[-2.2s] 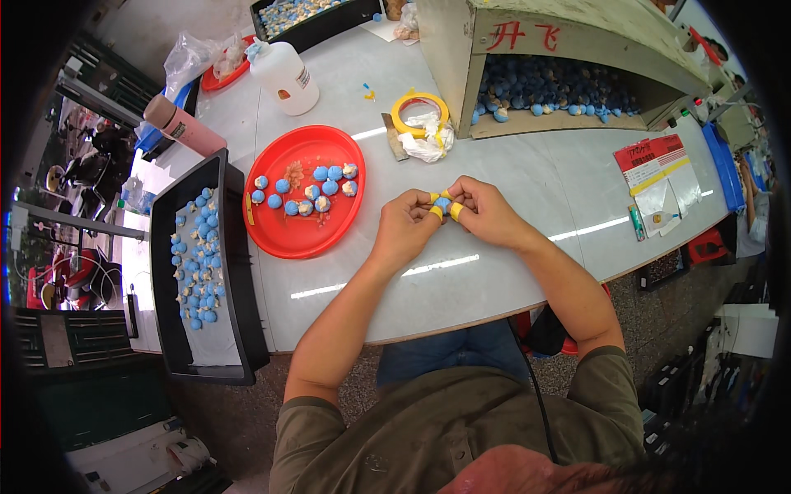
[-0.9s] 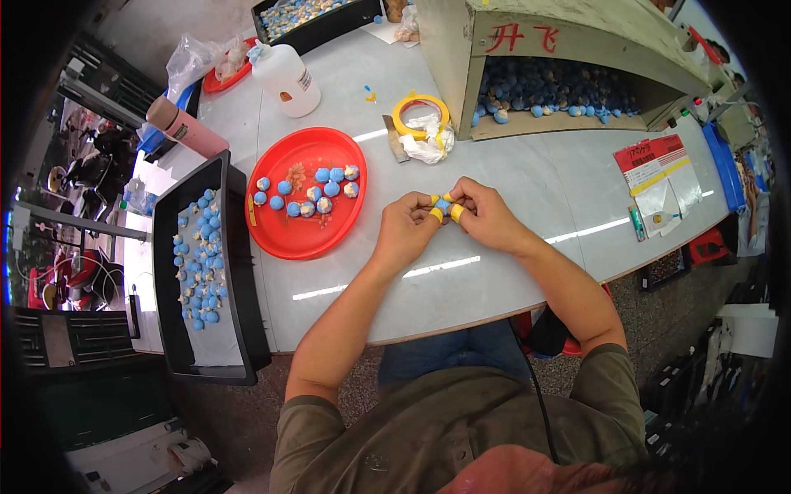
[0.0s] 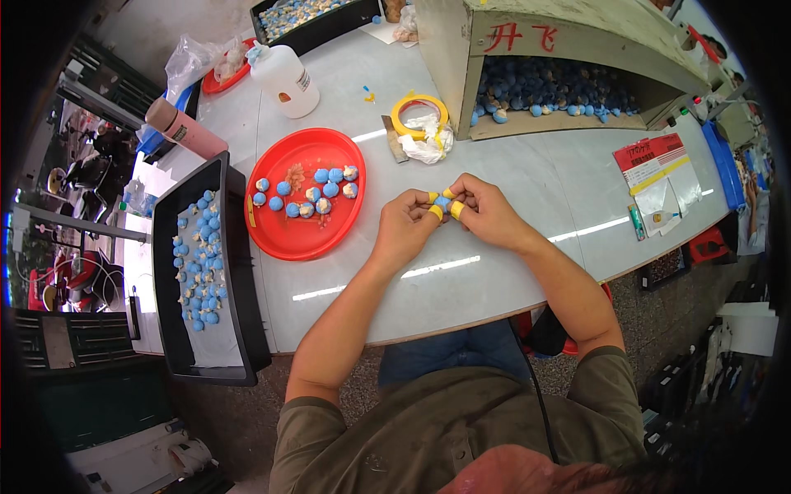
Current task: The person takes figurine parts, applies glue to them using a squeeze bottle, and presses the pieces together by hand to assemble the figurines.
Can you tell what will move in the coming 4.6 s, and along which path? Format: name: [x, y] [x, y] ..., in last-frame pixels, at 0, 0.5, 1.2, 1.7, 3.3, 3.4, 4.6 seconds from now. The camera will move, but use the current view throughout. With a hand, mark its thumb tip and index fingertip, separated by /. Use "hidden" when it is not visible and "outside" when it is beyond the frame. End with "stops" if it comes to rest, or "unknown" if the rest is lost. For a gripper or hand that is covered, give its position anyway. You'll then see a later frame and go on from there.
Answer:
blue-haired figurine head: [444, 204] [443, 203] [442, 205] [441, 201] [420, 192] [417, 191] hidden
left hand: [439, 208]/[439, 201] [434, 208]/[438, 197] [437, 211]/[438, 201] [435, 201]/[437, 196] [425, 191]/[418, 175] [422, 189]/[414, 173] [335, 205]/[327, 179]
right hand: [455, 206]/[451, 199] [454, 205]/[450, 198] [457, 208]/[451, 201] [454, 204]/[448, 197] [455, 203]/[446, 186] [456, 203]/[447, 187] [453, 188]/[450, 180]

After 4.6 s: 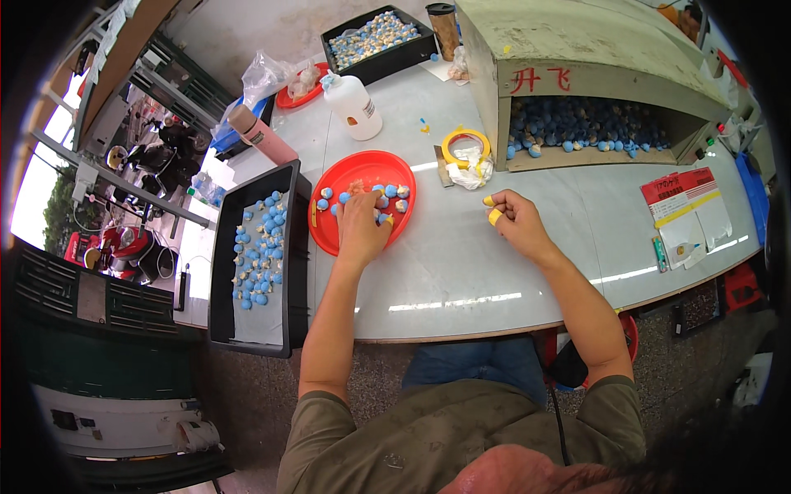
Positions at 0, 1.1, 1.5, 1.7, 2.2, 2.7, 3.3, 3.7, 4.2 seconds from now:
bunch of blue figurine heads: [368, 201] [351, 201] [328, 209] [324, 220] [336, 209] stops
blue-haired figurine head: hidden hidden hidden hidden hidden [562, 158] [514, 197] [489, 238] [487, 237]
small glue squeeze bottle with blue tip: [684, 251] [684, 251] [684, 251] [684, 251] [684, 251] [684, 251] [684, 251] [684, 251] [678, 271]
left hand: [387, 218]/[383, 195] [395, 198]/[395, 186] [354, 190]/[348, 177] [364, 183]/[356, 168] [489, 238]/[486, 218] [478, 231]/[475, 216] [485, 229]/[482, 211] [492, 245]/[490, 228] [488, 240]/[488, 227]
right hand: [490, 213]/[488, 206] [493, 211]/[491, 204] [493, 210]/[491, 204] [492, 209]/[489, 203] [513, 194]/[511, 191] [560, 160]/[563, 150] [522, 195]/[526, 175] [500, 234]/[504, 211] [667, 262]/[690, 265]

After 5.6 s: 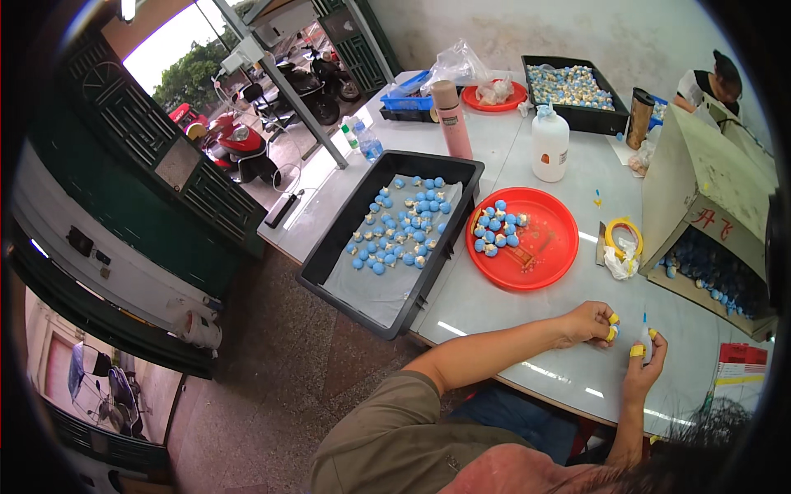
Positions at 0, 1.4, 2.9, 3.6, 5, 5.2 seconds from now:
blue-haired figurine head: [613, 327] [604, 348] stops
small glue squeeze bottle with blue tip: [644, 342] [637, 367] [631, 372] [630, 371] [633, 375] [635, 375]
left hand: [613, 333]/[617, 322] [607, 350]/[611, 345] [605, 346]/[608, 339] stops
right hand: [640, 344]/[651, 330] [622, 366]/[634, 359] [616, 367]/[628, 364] [616, 366]/[629, 362] [623, 368]/[634, 365] [625, 368]/[636, 364]

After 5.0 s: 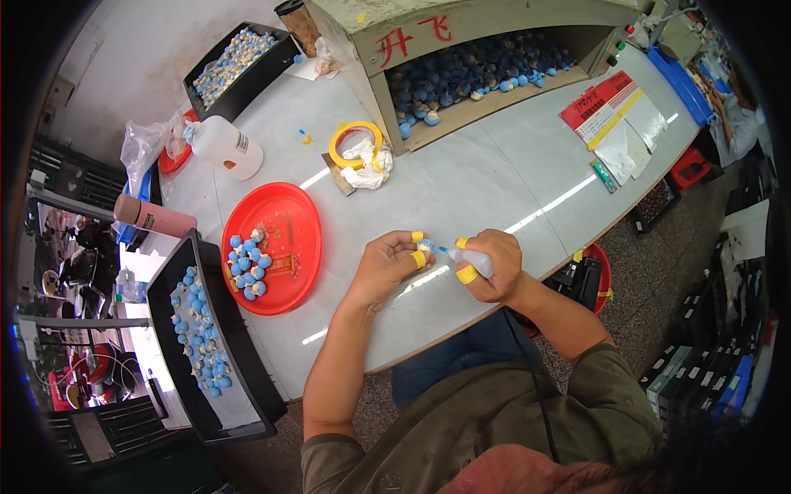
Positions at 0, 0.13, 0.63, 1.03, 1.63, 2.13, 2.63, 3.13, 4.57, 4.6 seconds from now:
blue-haired figurine head: [424, 248] [424, 248] [425, 247] [422, 246] [417, 239] [418, 238] [416, 237] [401, 227] [387, 218] [386, 218]
small glue squeeze bottle with blue tip: [475, 261] [477, 258] [469, 260] [471, 255] [490, 228] [588, 186] [594, 182] [585, 174] stops
left hand: [426, 253]/[425, 238] [428, 256]/[424, 236] [426, 260]/[422, 235] [427, 257]/[419, 234] [420, 245]/[418, 228] [418, 240]/[422, 231] [416, 240]/[418, 230] [403, 227]/[401, 220] [389, 218]/[383, 212] [388, 218]/[382, 213]
right hand: [461, 259]/[468, 247] [462, 257]/[469, 243] [455, 259]/[461, 248] [457, 256]/[464, 242] [482, 234]/[492, 210] [573, 172]/[582, 163] [589, 172]/[606, 163] [482, 122]/[477, 102] [405, 220]/[403, 206] [405, 220]/[404, 206]

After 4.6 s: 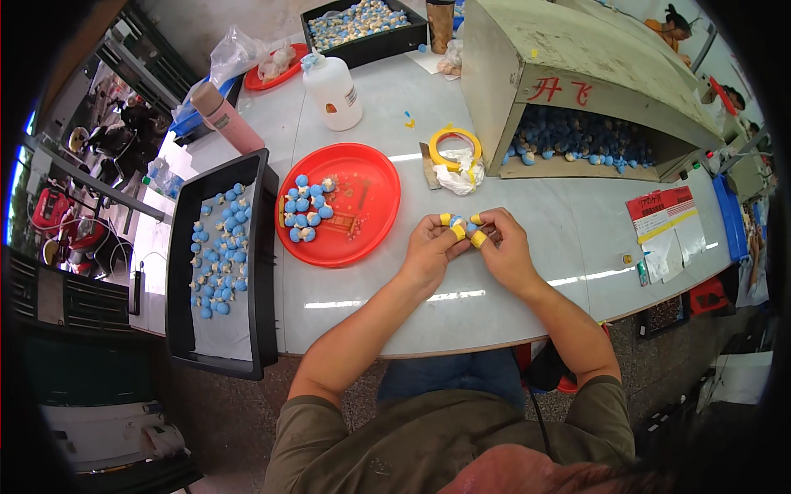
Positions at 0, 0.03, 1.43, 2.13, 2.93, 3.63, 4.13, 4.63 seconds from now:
blue-haired figurine head: [457, 224] [456, 223] [469, 227] [473, 231] [476, 232] [479, 242] stops
small blue figurine hair piece: [471, 228] [470, 228] [476, 227] [478, 229] [478, 230] [480, 237] stops
left hand: [460, 225]/[455, 218] [460, 224]/[454, 217] [461, 223]/[468, 217] [468, 230]/[470, 222] [466, 228]/[470, 225] [472, 230]/[473, 238] [477, 232]/[476, 241] [479, 233]/[477, 242]
right hand: [473, 232]/[477, 220] [474, 232]/[477, 220] [485, 230]/[487, 215] [489, 234]/[489, 222] [482, 234]/[483, 222] [481, 223]/[482, 241] stops

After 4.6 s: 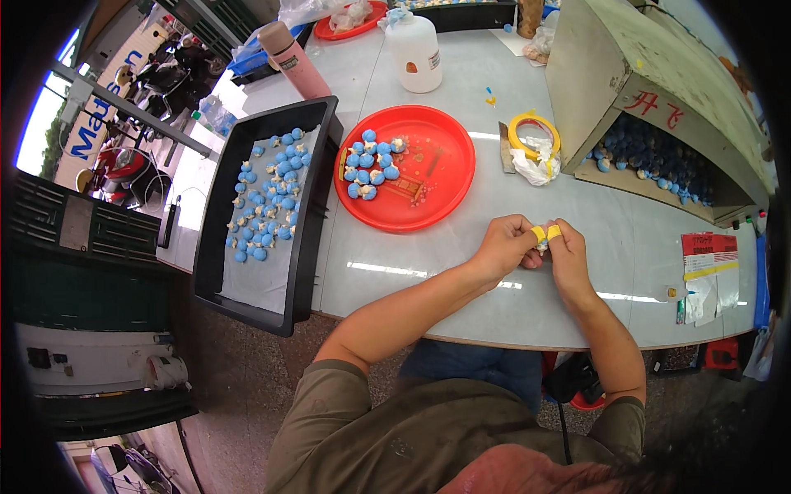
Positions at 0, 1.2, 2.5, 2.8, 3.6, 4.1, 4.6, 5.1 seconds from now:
blue-haired figurine head: [544, 242] [535, 235] [536, 223] [534, 229] stops
small blue figurine hair piece: [545, 237] [538, 232] [537, 223] [536, 228] stops
left hand: [544, 228]/[540, 237] [533, 219]/[535, 232] [530, 221]/[532, 216] [528, 229]/[530, 222] [527, 229]/[527, 221] [528, 229]/[530, 220] [526, 232]/[531, 225] [529, 235]/[530, 227]
right hand: [549, 224]/[546, 240] [544, 217]/[541, 236] [548, 228]/[542, 218] [544, 234]/[539, 227] [544, 237]/[538, 227] [543, 233]/[539, 223] [544, 235]/[540, 226] [545, 239]/[541, 230]

